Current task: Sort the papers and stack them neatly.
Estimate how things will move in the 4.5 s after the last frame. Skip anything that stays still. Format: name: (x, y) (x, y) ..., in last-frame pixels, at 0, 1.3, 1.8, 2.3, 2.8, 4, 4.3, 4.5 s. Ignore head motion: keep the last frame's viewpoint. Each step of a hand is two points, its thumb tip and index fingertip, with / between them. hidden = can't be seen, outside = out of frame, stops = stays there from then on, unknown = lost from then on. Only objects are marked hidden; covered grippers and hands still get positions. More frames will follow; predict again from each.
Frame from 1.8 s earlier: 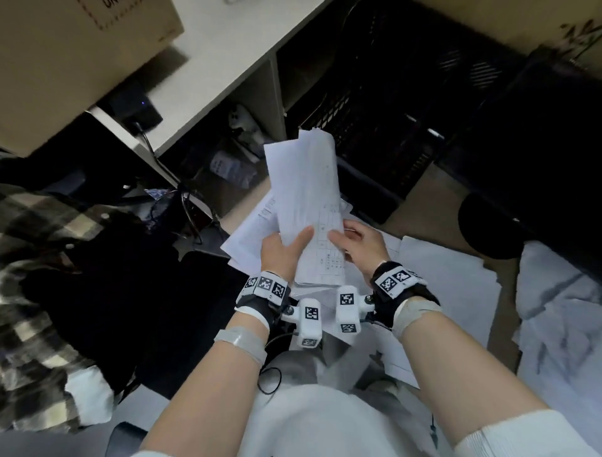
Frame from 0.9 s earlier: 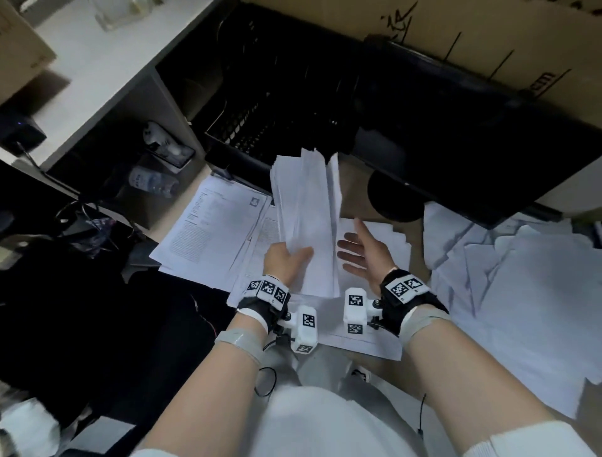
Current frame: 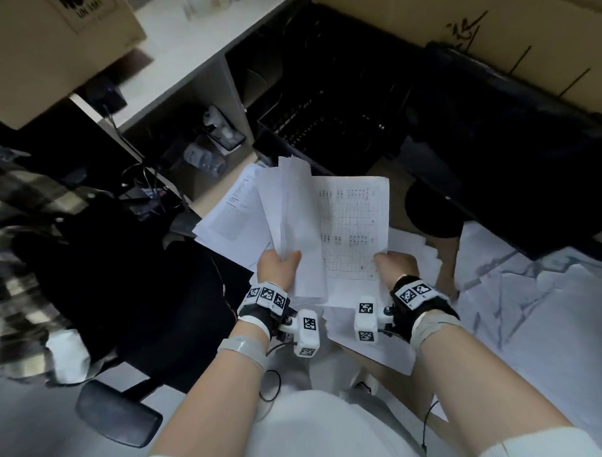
curled bundle of white papers: (293, 226) (216, 193) (208, 203) (277, 219) (344, 253) (317, 245) (242, 219) (194, 210)
hole-punched sheet with small tables: (350, 236) (212, 152) (212, 152) (212, 152) (212, 152) (212, 152) (212, 152) hidden
blank white sheet: hidden (254, 202) (260, 210) (330, 247) (397, 293) (403, 271) stops
sheet with printed paragraphs: hidden hidden hidden hidden hidden (363, 248) (301, 232) (269, 222)
sheet with lined form: hidden hidden hidden hidden hidden (328, 244) (256, 219) (204, 209)
left hand: (297, 251)/(292, 257) (213, 203)/(220, 213) (204, 216)/(206, 221) (269, 231)/(269, 239) (341, 269)/(333, 272) (316, 270)/(314, 270) (245, 245)/(244, 246) (199, 233)/(198, 236)
right hand: (379, 260)/(381, 268) (259, 210)/(261, 211) (275, 222)/(280, 232) (335, 260)/(333, 267) (419, 312)/(434, 310) (375, 274)/(374, 286) (310, 255)/(313, 265) (285, 239)/(284, 247)

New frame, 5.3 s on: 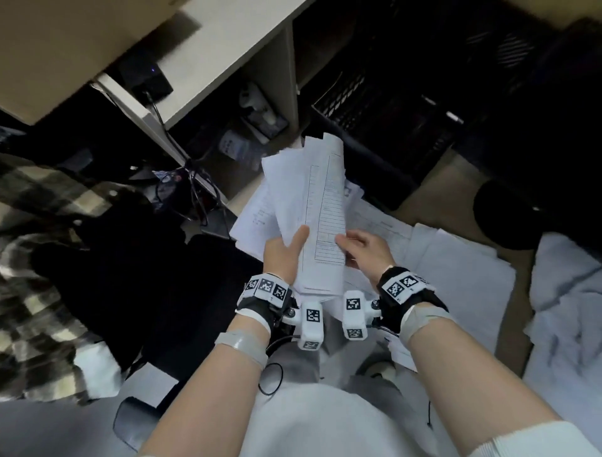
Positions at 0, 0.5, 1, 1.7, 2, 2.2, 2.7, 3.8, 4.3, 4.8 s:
curled bundle of white papers: (310, 212) (361, 235) (358, 260) (290, 235) (293, 222) (316, 218) (376, 245) (450, 284) (428, 264) (369, 229)
sheet with boxed diagram: hidden (384, 221) (421, 240) (370, 243) (372, 257) stops
sheet with lined form: (325, 212) (453, 271) (470, 335) (317, 238) (308, 207) (340, 197) (459, 245) outside outside (582, 276)
sheet with sparse faint print: hidden hidden hidden hidden hidden hidden hidden hidden (431, 263) (381, 233)
left hand: (305, 230)/(304, 230) (363, 261)/(360, 256) (364, 286)/(359, 285) (296, 259)/(293, 255) (296, 243)/(293, 242) (318, 239)/(315, 239) (374, 270)/(377, 274) (439, 295)/(437, 301) (428, 294)/(422, 290) (366, 255)/(364, 268)
right hand: (337, 238)/(335, 235) (401, 248)/(394, 258) (491, 285)/(490, 299) (338, 266)/(343, 262) (324, 254)/(335, 264) (367, 257)/(370, 269) (418, 305)/(441, 292) (495, 292)/(481, 298) (451, 306)/(447, 286) (466, 270)/(468, 263)

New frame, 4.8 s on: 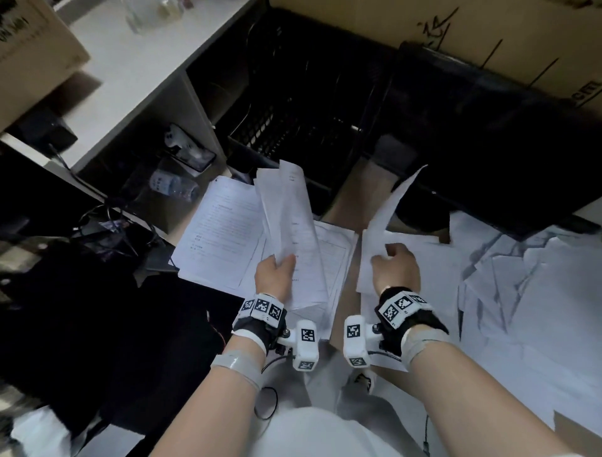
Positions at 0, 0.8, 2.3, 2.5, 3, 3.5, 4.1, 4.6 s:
curled bundle of white papers: (292, 234) (260, 245) (265, 243) (249, 247) (246, 252) (281, 263) (279, 263) (307, 265)
sheet with lined form: (384, 226) (318, 258) (334, 246) stops
sheet with sparse faint print: (303, 236) (271, 250) (339, 256) (315, 261) (298, 267) (300, 274) stops
left hand: (293, 258)/(293, 270) (257, 260)/(258, 271) (262, 255)/(265, 270) (247, 256)/(250, 269) (247, 270)/(243, 271) (265, 252)/(266, 284) (265, 278)/(258, 293) (280, 279)/(268, 287)
right hand: (381, 256)/(384, 249) (332, 287)/(368, 284) (346, 269)/(355, 281) (321, 279)/(329, 285) (309, 296)/(320, 280) (311, 255)/(314, 261) (312, 277)/(315, 276) (342, 284)/(339, 292)

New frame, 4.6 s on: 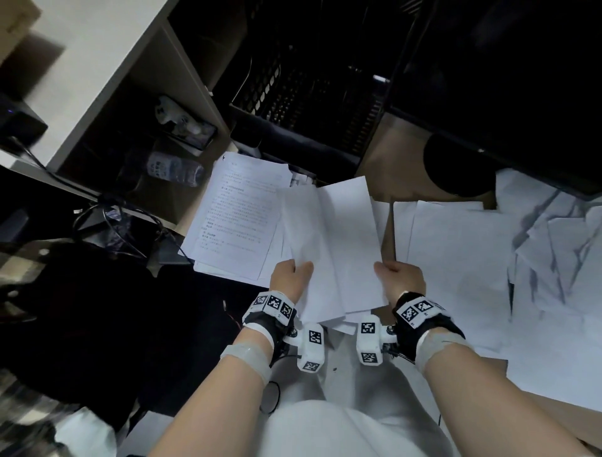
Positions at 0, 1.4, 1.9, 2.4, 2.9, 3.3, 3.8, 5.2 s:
curled bundle of white papers: (334, 247) (459, 274) (445, 272) (436, 266) (427, 272) stops
sheaf of loose white papers: (599, 281) (599, 281) (599, 281) (599, 281) (599, 281) (535, 275) (514, 258) (515, 262)
left hand: (307, 266)/(296, 278) (438, 284)/(401, 268) (437, 262)/(396, 253) (427, 250)/(390, 247) (552, 264)/(538, 267) outside/(588, 281) outside/(583, 280) outside
right hand: (377, 266)/(374, 275) (492, 291)/(514, 285) (482, 280)/(490, 285) (480, 284)/(481, 291) outside/(595, 297) outside outside outside

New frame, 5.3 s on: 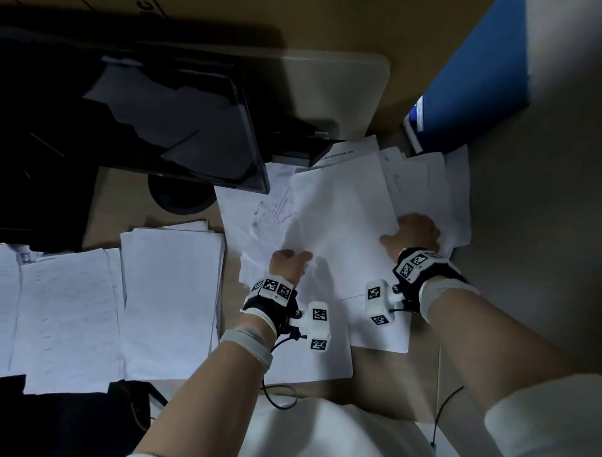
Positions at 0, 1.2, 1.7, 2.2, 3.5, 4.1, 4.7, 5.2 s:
sheaf of loose white papers: (344, 229) (332, 257) (351, 267) (343, 286) (370, 273) (360, 240) (351, 265) (348, 289)
left hand: (313, 256)/(305, 264) (295, 262)/(290, 271) (280, 271)/(274, 274) (280, 279)/(264, 279) (331, 249)/(323, 230) (326, 228)/(310, 215) (328, 256)/(303, 243) (321, 266)/(310, 266)
right hand: (383, 239)/(404, 223) (361, 281)/(372, 283) (388, 289)/(393, 299) (385, 329)/(373, 313) (391, 278)/(408, 286) (375, 249)/(395, 258) (371, 259)/(404, 246) (364, 284)/(380, 282)

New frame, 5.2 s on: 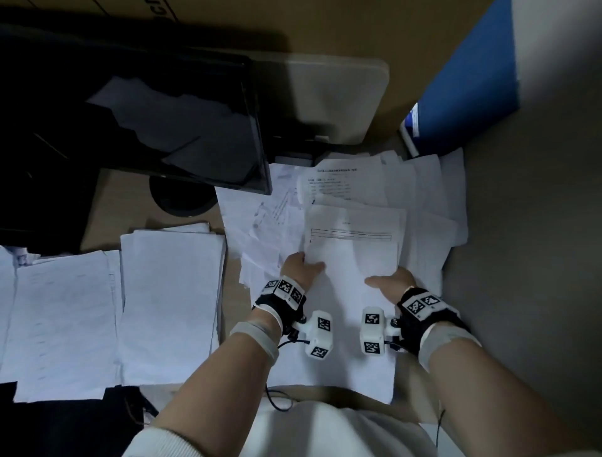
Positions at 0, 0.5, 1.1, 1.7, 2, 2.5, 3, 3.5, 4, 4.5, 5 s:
sheaf of loose white papers: (350, 287) (349, 325) (376, 293) (370, 253) (370, 252) (342, 292) (315, 319) (315, 288) (330, 241) (336, 274) (327, 266)
left hand: (324, 263)/(312, 264) (321, 296)/(312, 292) (328, 252)/(313, 246) (348, 219)/(322, 218) (353, 229)/(333, 221) (323, 269)/(309, 272) (287, 290)/(275, 293) (289, 265)/(277, 254) (306, 238)/(285, 223) (314, 261)/(303, 261) (306, 247)/(300, 250)
right hand: (366, 281)/(382, 279) (367, 335)/(381, 333) (417, 275)/(422, 279) (382, 226)/(422, 227) (379, 231)/(402, 235) (357, 275)/(375, 273) (333, 306)/(345, 300) (340, 276)/(350, 280) (344, 231)/(377, 231) (359, 282)/(365, 279) (357, 245)/(353, 239)

